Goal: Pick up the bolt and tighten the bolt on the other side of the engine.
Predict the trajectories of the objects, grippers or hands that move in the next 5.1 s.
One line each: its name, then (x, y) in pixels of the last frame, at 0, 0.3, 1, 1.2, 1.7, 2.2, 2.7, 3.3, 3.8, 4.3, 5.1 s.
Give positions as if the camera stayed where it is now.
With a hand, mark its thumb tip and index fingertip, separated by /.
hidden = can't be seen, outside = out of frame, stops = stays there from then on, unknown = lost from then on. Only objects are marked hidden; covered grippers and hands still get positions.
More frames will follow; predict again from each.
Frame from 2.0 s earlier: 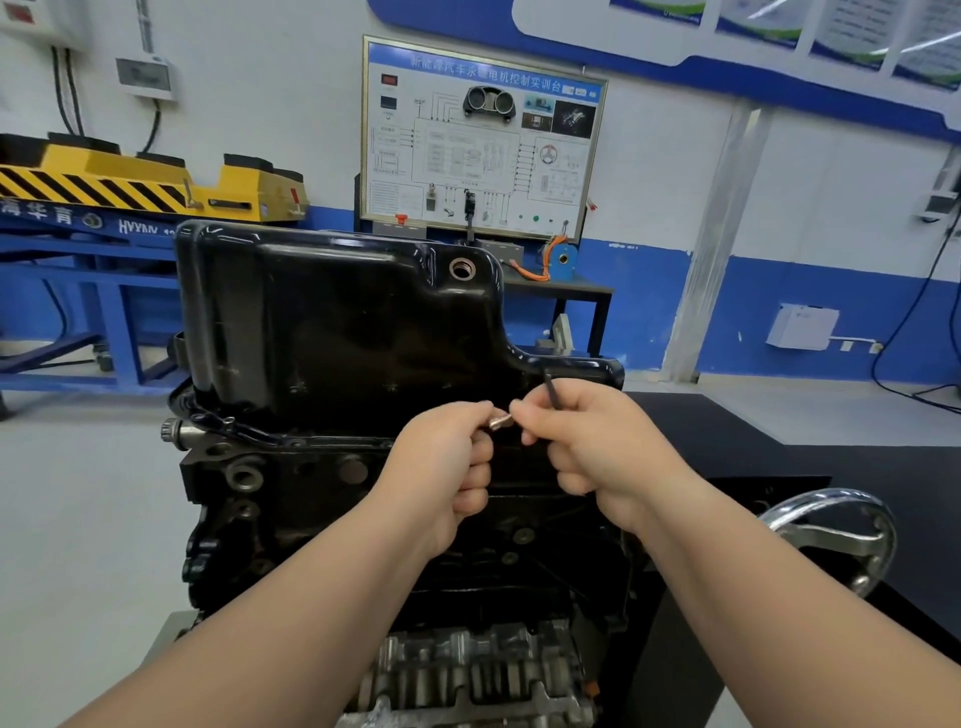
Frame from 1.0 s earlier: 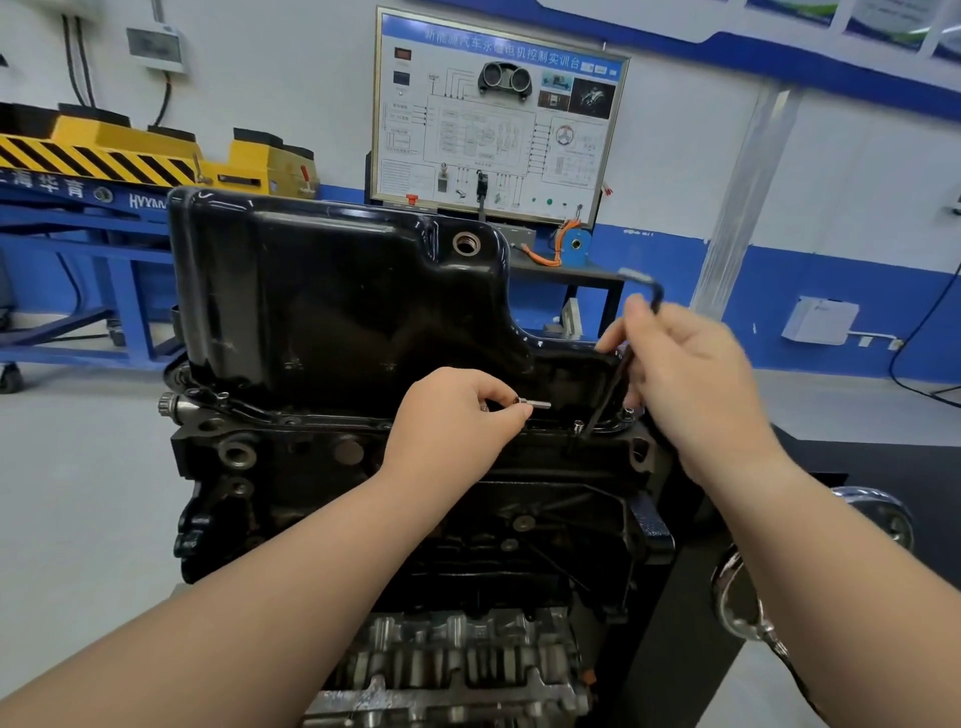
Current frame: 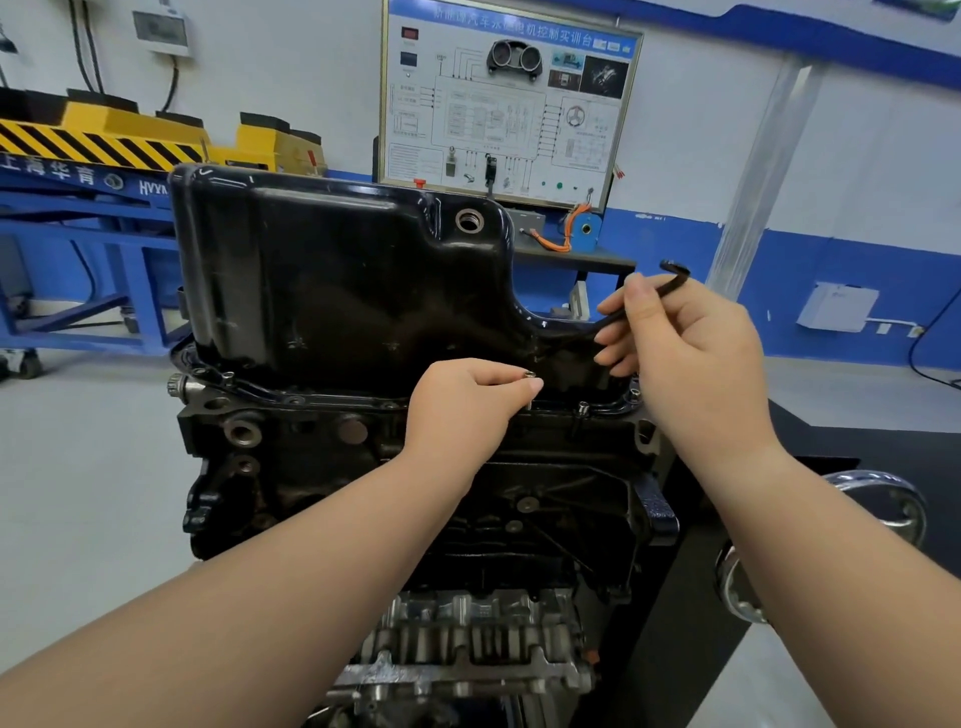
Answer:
black L-shaped hex key: (608, 320) (599, 333) (560, 310) (555, 312) (559, 305) (553, 300) (557, 298) (550, 306) (549, 303) stops
left hand: (541, 373)/(541, 370) (534, 376)/(530, 366) (538, 373)/(537, 378) (541, 375)/(538, 374) (548, 362)/(540, 359) (551, 359)/(548, 368) (550, 358)/(549, 364) stops
right hand: (633, 270)/(599, 308) (614, 285)/(586, 324) (549, 294)/(531, 303) (543, 294)/(529, 303) (541, 293)/(544, 303) (538, 280)/(524, 278) (535, 288)/(551, 298) (538, 287)/(541, 283) (538, 303)/(514, 292) (538, 285)/(530, 280) (540, 281)/(523, 272)

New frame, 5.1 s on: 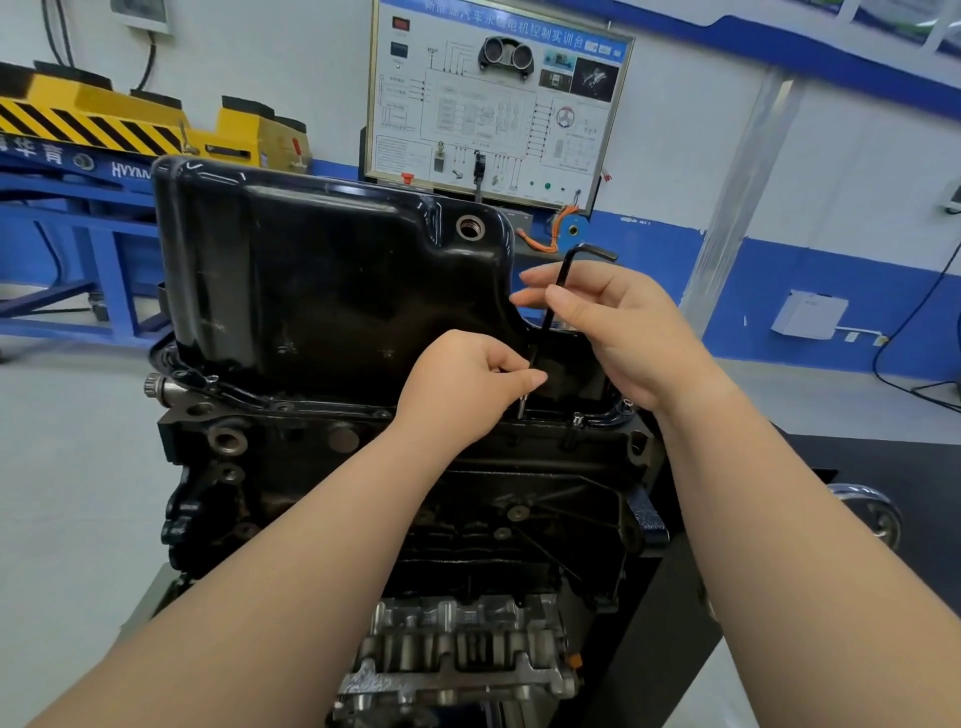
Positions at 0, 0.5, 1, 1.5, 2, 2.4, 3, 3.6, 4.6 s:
right hand: (540, 291)/(524, 281) (521, 301)/(543, 307) (527, 310)/(549, 310) (535, 302)/(525, 295) (524, 305)/(547, 307) (537, 311)/(523, 301) (538, 309)/(526, 303) (539, 310)/(524, 307) (531, 309)/(526, 298)

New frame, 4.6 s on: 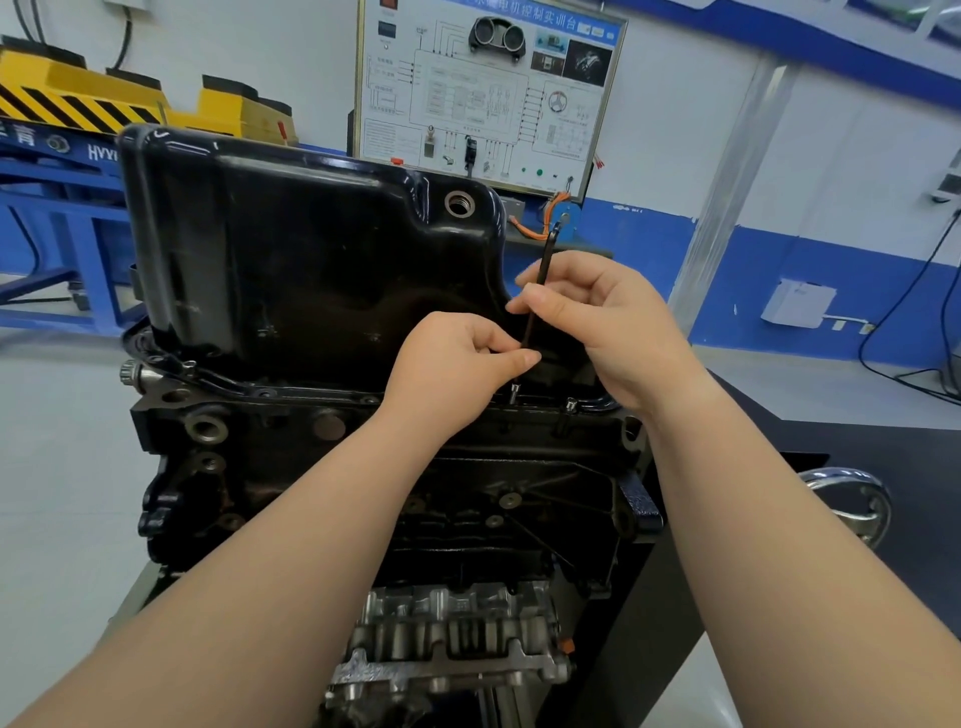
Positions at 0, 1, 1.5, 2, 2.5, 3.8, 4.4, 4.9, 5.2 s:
right hand: (523, 289)/(518, 278) (544, 285)/(531, 276) (541, 288)/(517, 274) (540, 284)/(515, 270) (532, 289)/(525, 267) (529, 300)/(510, 287) (532, 302)/(509, 284) (526, 301)/(509, 277) (515, 300)/(542, 301)

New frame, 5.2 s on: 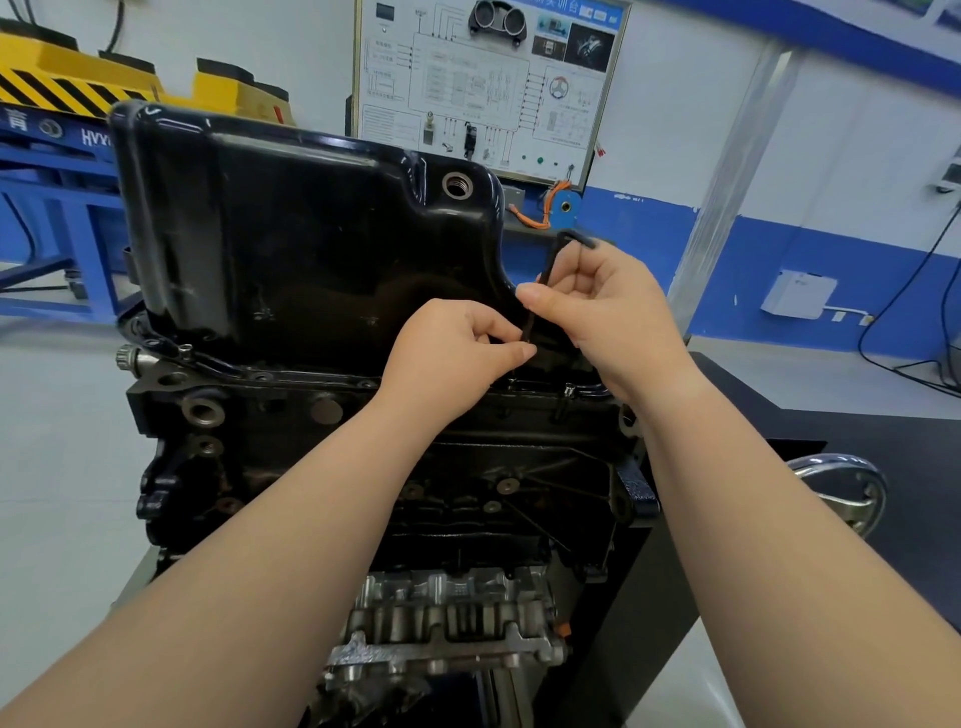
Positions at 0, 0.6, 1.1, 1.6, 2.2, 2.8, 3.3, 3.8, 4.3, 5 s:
black L-shaped hex key: (538, 299) (535, 298) (533, 296) (533, 290) (532, 288) (539, 298) (538, 297) (542, 279) (468, 314) (513, 355)
small silver bolt: hidden hidden hidden hidden hidden hidden hidden (438, 335) (392, 340) (415, 342)
left hand: (536, 338)/(530, 337) (537, 340)/(530, 343) (534, 339)/(529, 342) (536, 336)/(532, 345) (535, 335)/(528, 345) (538, 337)/(535, 343) (537, 336)/(534, 338) (435, 240)/(495, 307) (405, 263)/(435, 321) (431, 342)/(430, 332)
right hand: (514, 283)/(541, 283) (515, 282)/(538, 284) (524, 285)/(508, 282) (512, 286)/(516, 297) (510, 217)/(567, 281) (517, 208)/(587, 276) (523, 218)/(565, 289) (504, 264)/(497, 300) (418, 309)/(410, 329) (476, 312)/(453, 325)

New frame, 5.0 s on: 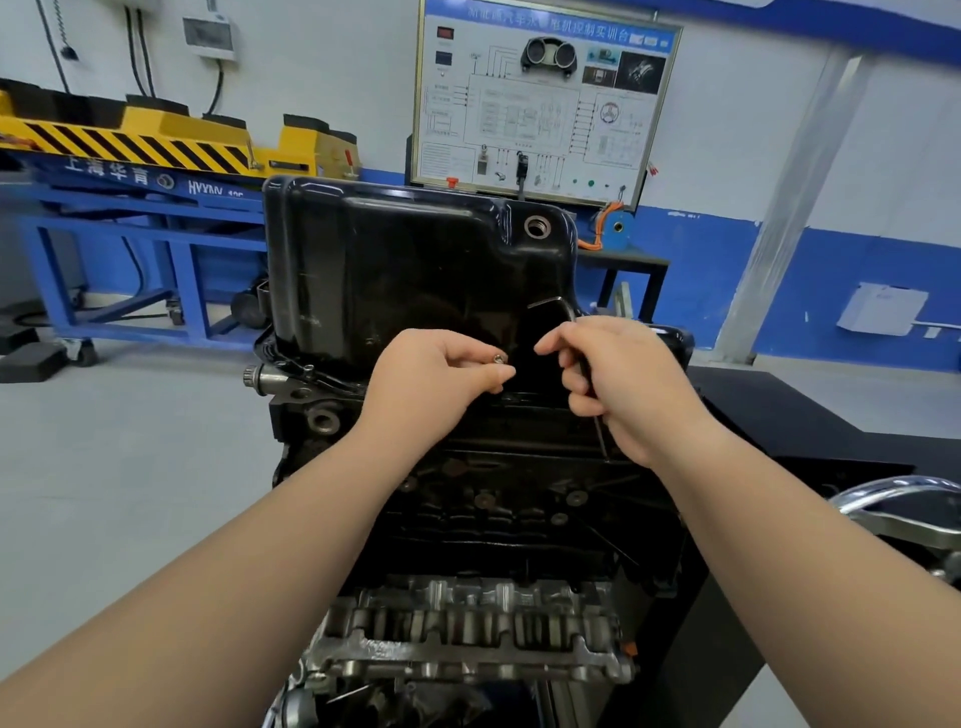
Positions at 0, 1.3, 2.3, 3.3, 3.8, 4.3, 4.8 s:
black L-shaped hex key: (587, 375) (568, 310) (556, 304) (545, 303) (545, 301) (539, 308) (535, 304)
small silver bolt: (499, 363) (515, 374) (519, 374) (516, 379) (509, 387) stops
left hand: (513, 363)/(512, 354) (526, 371)/(519, 372) (527, 368)/(523, 370) (524, 361)/(528, 374) (515, 363)/(519, 380) stops
right hand: (552, 336)/(533, 349) (577, 278)/(554, 299) (560, 273)/(540, 288) (544, 266)/(532, 282) (545, 266)/(532, 278) (538, 266)/(528, 282) (526, 269)/(527, 285)

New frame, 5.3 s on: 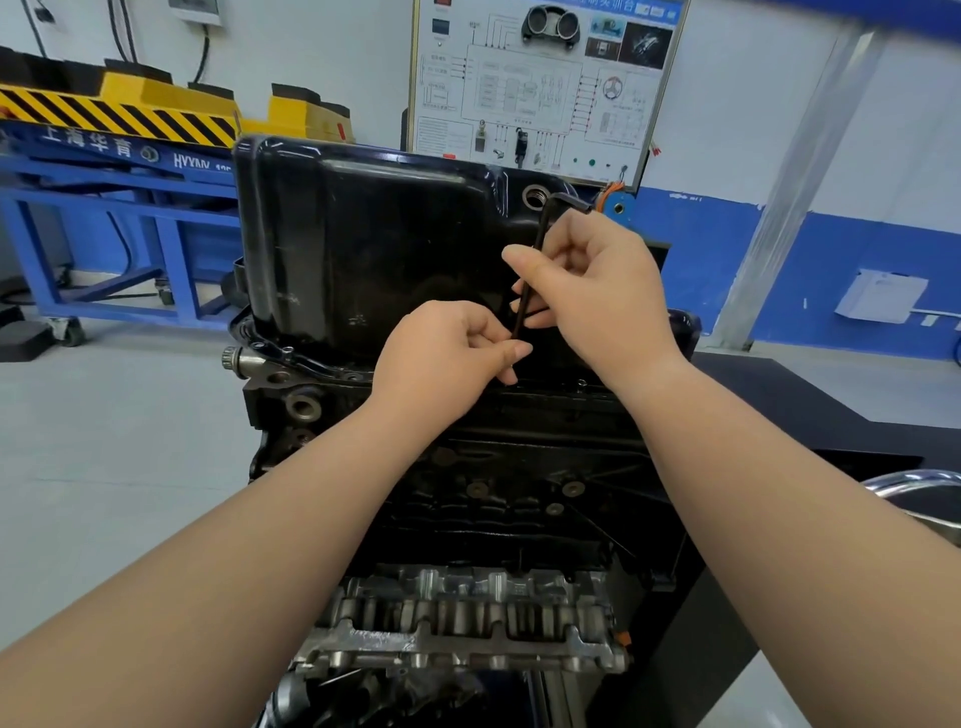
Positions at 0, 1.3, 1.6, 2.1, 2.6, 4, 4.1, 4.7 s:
right hand: (509, 244)/(535, 261) (496, 257)/(508, 259) (520, 261)/(502, 244) (500, 266)/(510, 267) (501, 269)/(522, 278) (505, 289)/(524, 290) (508, 284)/(511, 282) (513, 273)/(505, 256)

